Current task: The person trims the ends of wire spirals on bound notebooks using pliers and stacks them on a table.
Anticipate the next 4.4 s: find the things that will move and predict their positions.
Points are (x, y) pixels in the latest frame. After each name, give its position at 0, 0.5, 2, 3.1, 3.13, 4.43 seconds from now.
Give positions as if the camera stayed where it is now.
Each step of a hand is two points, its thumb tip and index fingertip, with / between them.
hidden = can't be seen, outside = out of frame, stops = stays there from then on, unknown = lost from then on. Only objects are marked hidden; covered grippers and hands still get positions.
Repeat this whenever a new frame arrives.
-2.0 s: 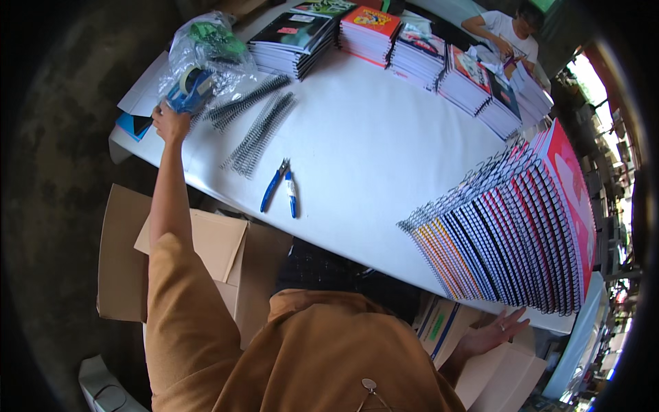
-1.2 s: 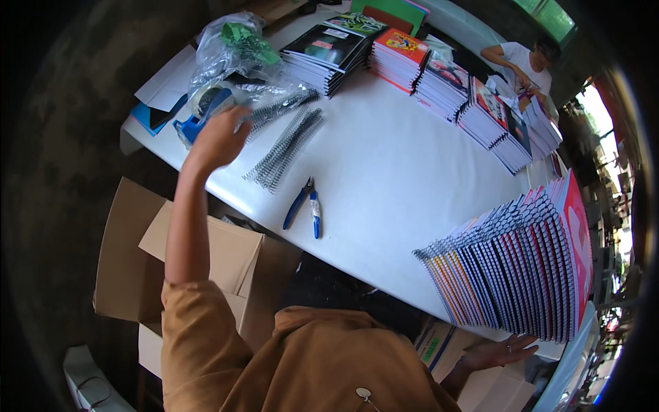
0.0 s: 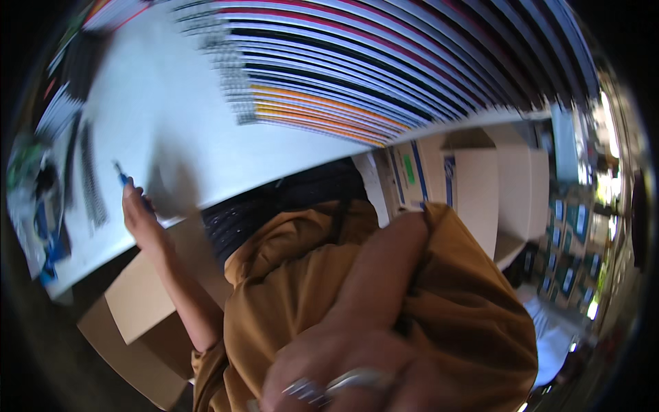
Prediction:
blue-handled cutting pliers: (130, 186) (249, 173) (274, 166) (277, 159) (279, 160) (276, 153)
left hand: (128, 187)/(131, 180) (234, 166)/(267, 151) (259, 147)/(299, 154) (259, 141)/(299, 150) (260, 141)/(300, 150) (257, 135)/(298, 144)
right hand: outside (310, 402)/(302, 377) (257, 108)/(256, 112) (267, 103)/(265, 104) (266, 102)/(264, 103) (256, 99)/(254, 100)

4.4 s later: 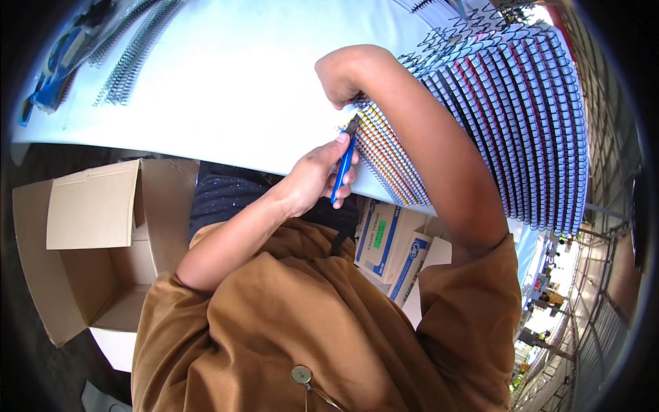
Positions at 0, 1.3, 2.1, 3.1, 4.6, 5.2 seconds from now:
blue-handled cutting pliers: (345, 157) (358, 148) (344, 153) (341, 139) (323, 156) (328, 138)
bunch of black wire offcuts: (359, 100) (381, 86) (375, 83) hidden hidden hidden
left hand: (341, 132)/(361, 161) (352, 126)/(378, 155) (342, 124)/(367, 159) (348, 141)/(334, 146) (325, 132)/(339, 162) (333, 136)/(318, 154)
right hand: (349, 104)/(342, 102) (370, 89)/(362, 89) (366, 88)/(366, 83) unknown

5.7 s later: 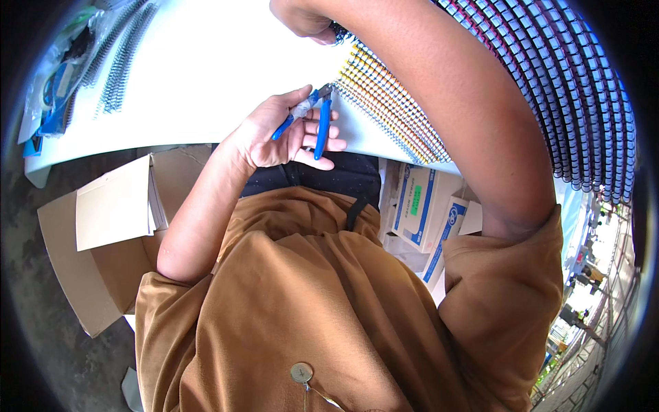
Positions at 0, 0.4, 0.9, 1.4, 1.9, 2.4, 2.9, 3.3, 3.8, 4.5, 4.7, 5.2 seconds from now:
blue-handled cutting pliers: (313, 115) (312, 115) (312, 117) (313, 117) (310, 122) (317, 99) (345, 100) (347, 94) (351, 102) (354, 87) (358, 92) (364, 85)
left hand: (307, 83)/(339, 116) (303, 82)/(332, 116) (301, 90)/(337, 117) (304, 87)/(337, 121) (319, 94)/(310, 120) (325, 97)/(302, 108) (338, 73)/(379, 103) (336, 67)/(370, 98) (339, 70)/(379, 105) (335, 48)/(384, 90) (340, 53)/(389, 91) (350, 50)/(400, 89)

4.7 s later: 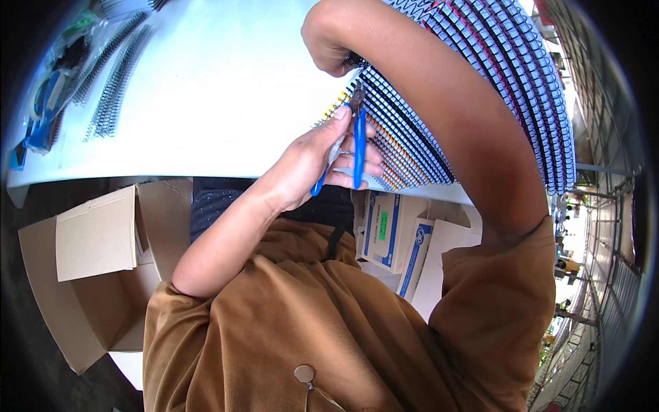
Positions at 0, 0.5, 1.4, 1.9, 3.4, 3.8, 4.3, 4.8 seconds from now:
blue-handled cutting pliers: (348, 134) (354, 128) (356, 121) (359, 121) (376, 107) (374, 108) (375, 119) (362, 93)
left hand: (337, 101)/(371, 132) (345, 99)/(381, 130) (340, 91)/(377, 125) (346, 91)/(383, 127) (362, 69)/(404, 109) (354, 63)/(402, 103) (354, 77)/(407, 115) (369, 91)/(352, 99)

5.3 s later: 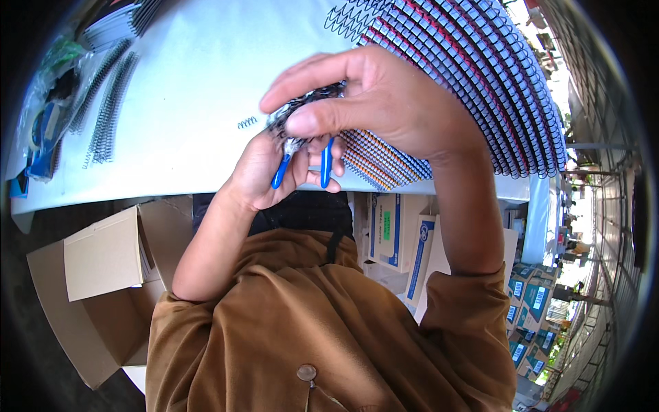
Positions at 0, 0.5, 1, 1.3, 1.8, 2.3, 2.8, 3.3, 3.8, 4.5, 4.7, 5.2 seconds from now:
blue-handled cutting pliers: (307, 147) (164, 164) (113, 166) (119, 167) (124, 150) (318, 132) (322, 113) (315, 120) (316, 109) (323, 125) (321, 116) (307, 143)
bunch of black wire offcuts: (301, 108) (262, 94) (191, 115) hidden hidden hidden hidden hidden hidden hidden hidden hidden
left hand: (292, 106)/(335, 140) (154, 166)/(175, 160) (117, 161)/(112, 157) (125, 160)/(116, 157) (119, 149)/(132, 139) (302, 111)/(352, 130) (311, 111)/(334, 126) (324, 123)/(313, 126) (328, 105)/(320, 109) (303, 96)/(357, 127) (305, 89)/(344, 114) (290, 113)/(340, 137)
right hand: (285, 129)/(265, 114) (244, 97)/(247, 94) (174, 97)/(183, 111) unknown

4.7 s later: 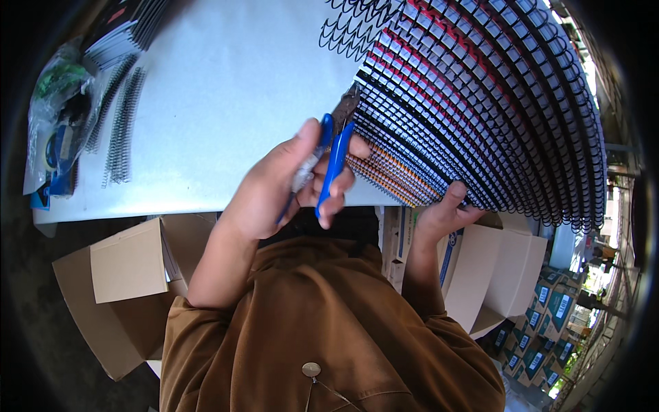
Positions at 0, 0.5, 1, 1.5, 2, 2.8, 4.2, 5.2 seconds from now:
blue-handled cutting pliers: (328, 149) (320, 169) (316, 140) (323, 148) (323, 148) (326, 146) (438, 88) (424, 121)
left hand: (307, 121)/(357, 143) (299, 138)/(356, 160) (305, 139)/(335, 158) (325, 147)/(336, 155) (328, 148)/(325, 145) (319, 152)/(337, 165) outside/(512, 79) (373, 48)/(488, 116)
right hand: (456, 185)/(487, 172) (433, 172)/(490, 175) (435, 173)/(489, 177) (433, 173)/(490, 176) (425, 172)/(491, 180) (417, 172)/(509, 202) outside outside

